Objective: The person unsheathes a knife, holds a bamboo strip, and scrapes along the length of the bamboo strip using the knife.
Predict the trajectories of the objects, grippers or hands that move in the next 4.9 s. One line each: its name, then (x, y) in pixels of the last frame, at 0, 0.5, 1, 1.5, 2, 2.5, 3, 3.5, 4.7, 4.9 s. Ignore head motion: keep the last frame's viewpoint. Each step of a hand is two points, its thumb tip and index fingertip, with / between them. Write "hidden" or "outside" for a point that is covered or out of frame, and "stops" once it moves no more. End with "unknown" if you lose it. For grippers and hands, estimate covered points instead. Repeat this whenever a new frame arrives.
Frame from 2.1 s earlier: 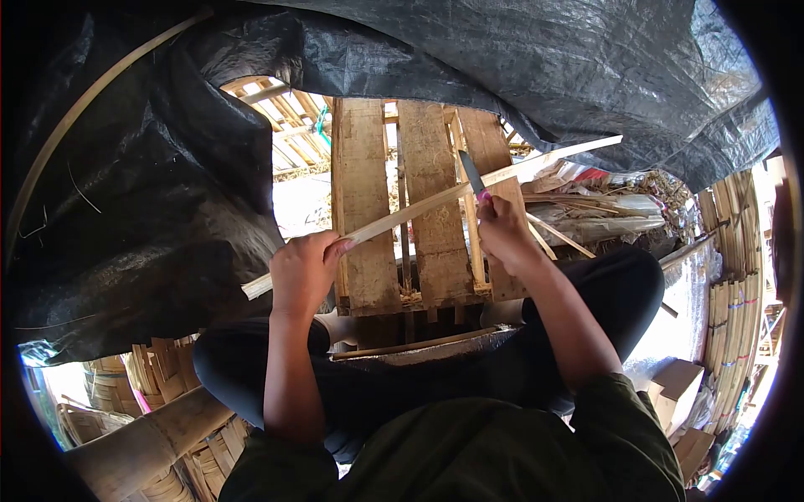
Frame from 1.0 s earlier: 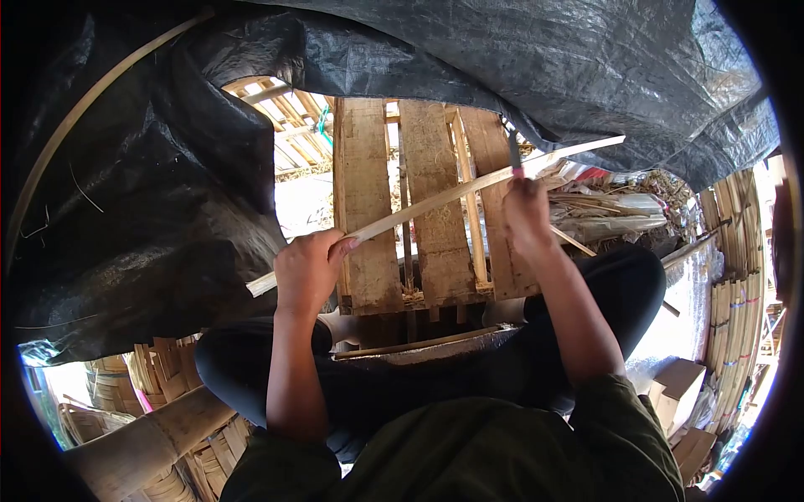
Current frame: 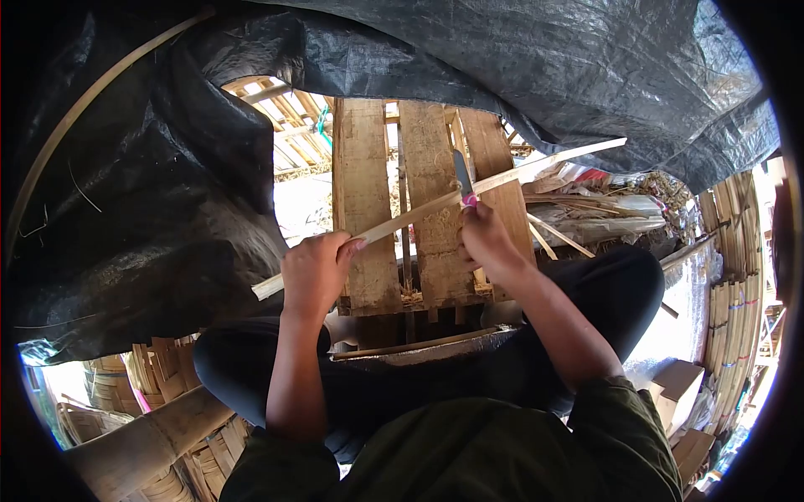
knife with pink handle: (467, 196) (517, 176) (471, 198) (461, 207) (500, 182) (444, 217) (480, 197) (436, 221) (463, 173) (471, 169)
left hand: (362, 240)/(341, 251) (359, 241)/(339, 252) (362, 242)/(342, 250) (363, 241)/(344, 250) (364, 239)/(344, 249) (373, 243)/(354, 250) (378, 242)/(360, 249) (379, 245)/(365, 250) stops
right hand: (492, 194)/(481, 201) (495, 190)/(488, 201) (470, 208)/(467, 220) (485, 203)/(477, 214) (488, 198)/(479, 206) (452, 212)/(449, 238) (465, 208)/(455, 222) (437, 224)/(434, 248) (465, 185)/(473, 184) (479, 176)/(482, 175)

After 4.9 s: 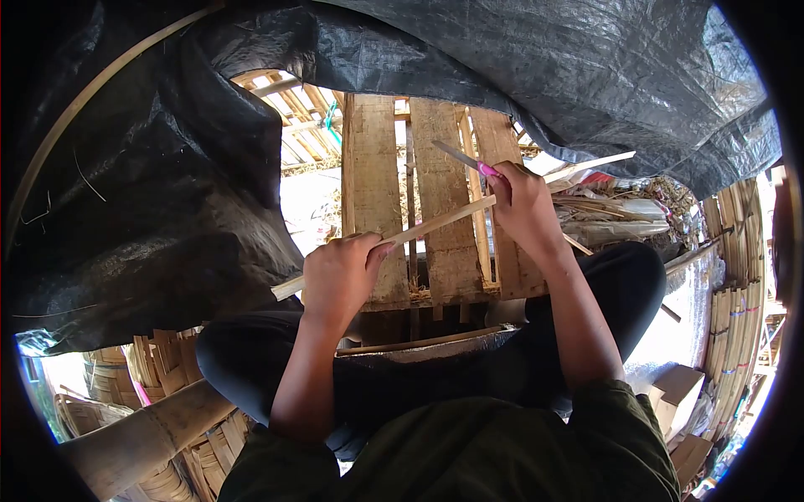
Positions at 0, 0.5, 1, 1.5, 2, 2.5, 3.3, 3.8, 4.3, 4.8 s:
long pale bamboo strip: (457, 213) (458, 214) (461, 213) (463, 208) (462, 201) stops
knife with pink handle: (484, 168) (466, 183) (459, 187) (449, 206) (511, 185) (489, 193) (510, 186) (494, 191) (472, 204) (513, 191)
left hand: (389, 245)/(373, 251) (391, 246)/(374, 252) (391, 247)/(375, 252) (380, 250)/(368, 251) (347, 244)/(329, 258) (351, 239)/(333, 253) (354, 239)/(339, 250) (355, 239)/(342, 249) (356, 240)/(345, 248) (359, 239)/(351, 247)
right hand: (492, 174)/(494, 174) (489, 189)/(481, 184) (486, 189)/(468, 181) (464, 209)/(464, 201) (517, 189)/(517, 195) (490, 196)/(487, 212) (495, 198)/(485, 211) (483, 205)/(479, 215) (473, 220)/(466, 223) (495, 200)/(488, 210)

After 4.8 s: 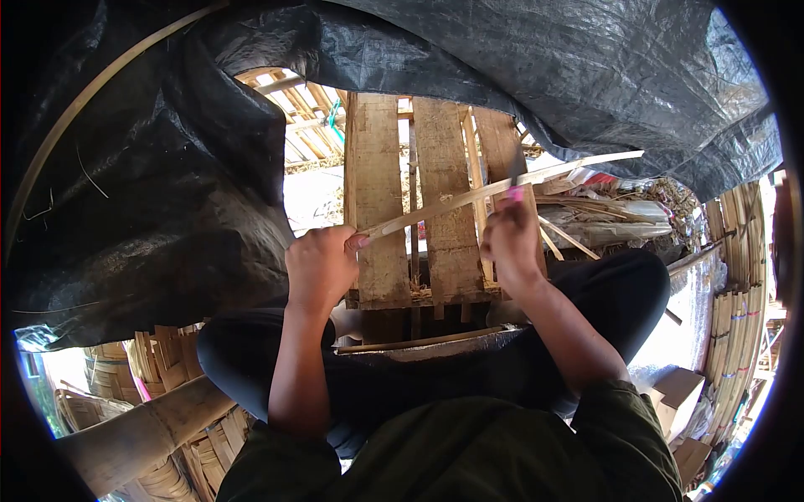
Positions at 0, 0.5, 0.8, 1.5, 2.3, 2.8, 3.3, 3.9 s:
knife with pink handle: (515, 191) (467, 206) (503, 189) (473, 204) (505, 194) (484, 200) (457, 214) (454, 217)
right hand: (497, 199)/(490, 210) (470, 216)/(462, 229) (487, 204)/(479, 216) (483, 206)/(475, 223) (486, 208)/(478, 220) (474, 209)/(463, 233) (464, 218)/(460, 233) (450, 225)/(446, 230)

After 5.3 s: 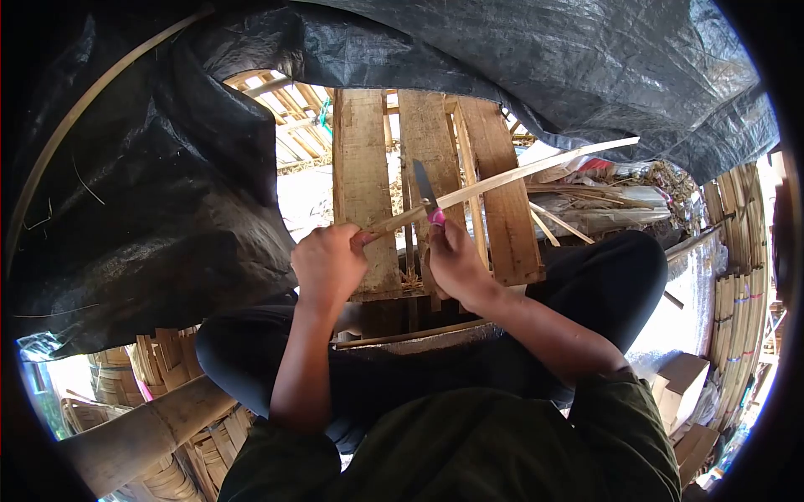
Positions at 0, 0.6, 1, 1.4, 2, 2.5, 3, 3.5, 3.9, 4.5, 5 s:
long pale bamboo strip: (469, 192) (470, 193) (469, 193) (471, 195) (470, 185) (546, 201) (549, 199) (550, 203) (551, 202) (553, 206) (555, 209)
knife with pink handle: (435, 213) (414, 221) (415, 216) (432, 199) (488, 224) hidden hidden hidden hidden hidden (527, 215)
black smartphone: hidden hidden hidden hidden hidden (594, 383) (594, 383) (577, 377) (576, 361) stops
left hand: (360, 234)/(353, 242) (369, 233)/(361, 242) (374, 233)/(367, 241) (375, 237)/(367, 243) (349, 231)/(337, 236) (375, 243)/(363, 244) (392, 241)/(373, 248) (395, 246)/(379, 252) stops
right hand: (429, 221)/(425, 235) (420, 224)/(419, 243) (425, 217)/(420, 244) (435, 213)/(428, 239) (501, 226)/(494, 217) (684, 260)/(685, 249) (604, 345)/(625, 338) (564, 370)/(587, 366) (559, 353)/(585, 348) stops

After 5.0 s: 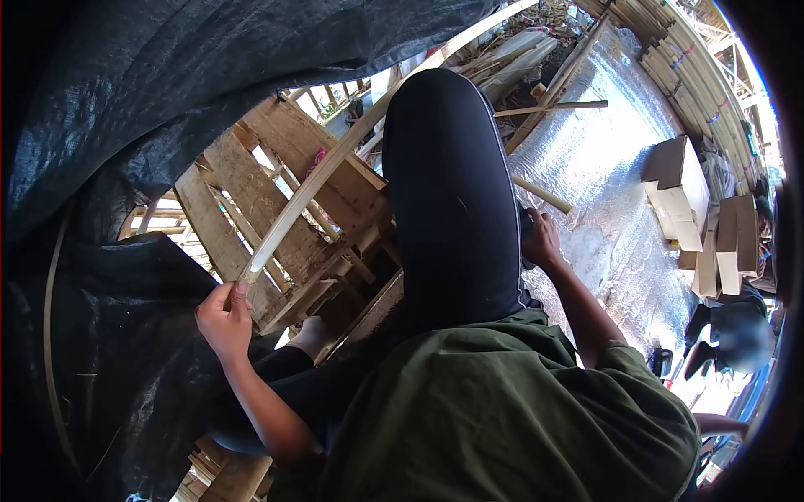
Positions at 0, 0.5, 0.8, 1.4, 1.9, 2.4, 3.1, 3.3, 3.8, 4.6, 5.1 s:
long pale bamboo strip: (353, 136) (353, 138) (354, 139) (353, 145) (344, 149) (277, 163) (237, 202) (247, 194) stops
knife with pink handle: (317, 163) (317, 163) (317, 163) (317, 163) (317, 163) (290, 196) (291, 132) (295, 133) (292, 169) (289, 173) (299, 142)
left hand: (243, 278)/(240, 290) (242, 279)/(239, 290) (243, 280)/(240, 290) (243, 280)/(240, 291) (238, 284)/(236, 298) (212, 301)/(212, 308) (195, 320)/(195, 322) (207, 304)/(208, 305) (212, 297)/(213, 304) stops
right hand: (508, 240)/(529, 212) (516, 237)/(524, 206) (518, 233)/(528, 207) (511, 227)/(521, 200) (508, 226)/(511, 203) (325, 195)/(319, 193) (289, 158)/(290, 148) (270, 136)/(287, 135) (272, 169)/(292, 177) (275, 167)/(286, 178) (272, 155)/(282, 167)

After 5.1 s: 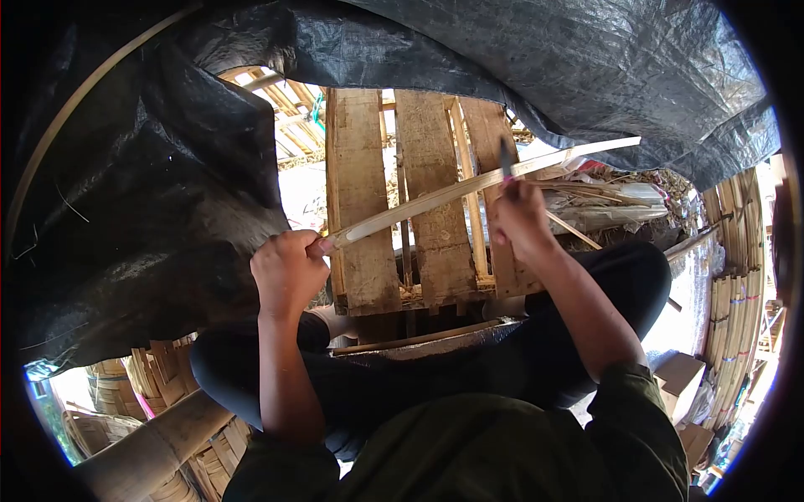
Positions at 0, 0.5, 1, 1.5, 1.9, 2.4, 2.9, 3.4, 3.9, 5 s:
long pale bamboo strip: (451, 192) (444, 196) (443, 201) (445, 202) (455, 205) (447, 197) (458, 202) (457, 199) (459, 200) (467, 209)
knife with pink handle: (507, 177) (499, 241) (494, 231) (526, 192) (502, 173) (511, 173) (496, 194) (490, 190) (462, 203) (480, 193)
left hand: (322, 241)/(314, 249) (308, 243)/(302, 248) (306, 243)/(298, 252) (312, 244)/(301, 252) (324, 246)/(315, 255) (311, 242)/(301, 253) (329, 244)/(317, 253) (332, 245)/(323, 252) (342, 246)/(334, 251) (352, 250)/(345, 258)
right hand: (497, 177)/(493, 193) (510, 249)/(514, 248) (495, 228)/(503, 228) (523, 203)/(525, 207) (519, 167)/(517, 164) (508, 177)/(504, 188) (486, 201)/(480, 214) (485, 202)/(482, 213) (467, 209)/(464, 227) (478, 207)/(472, 223)

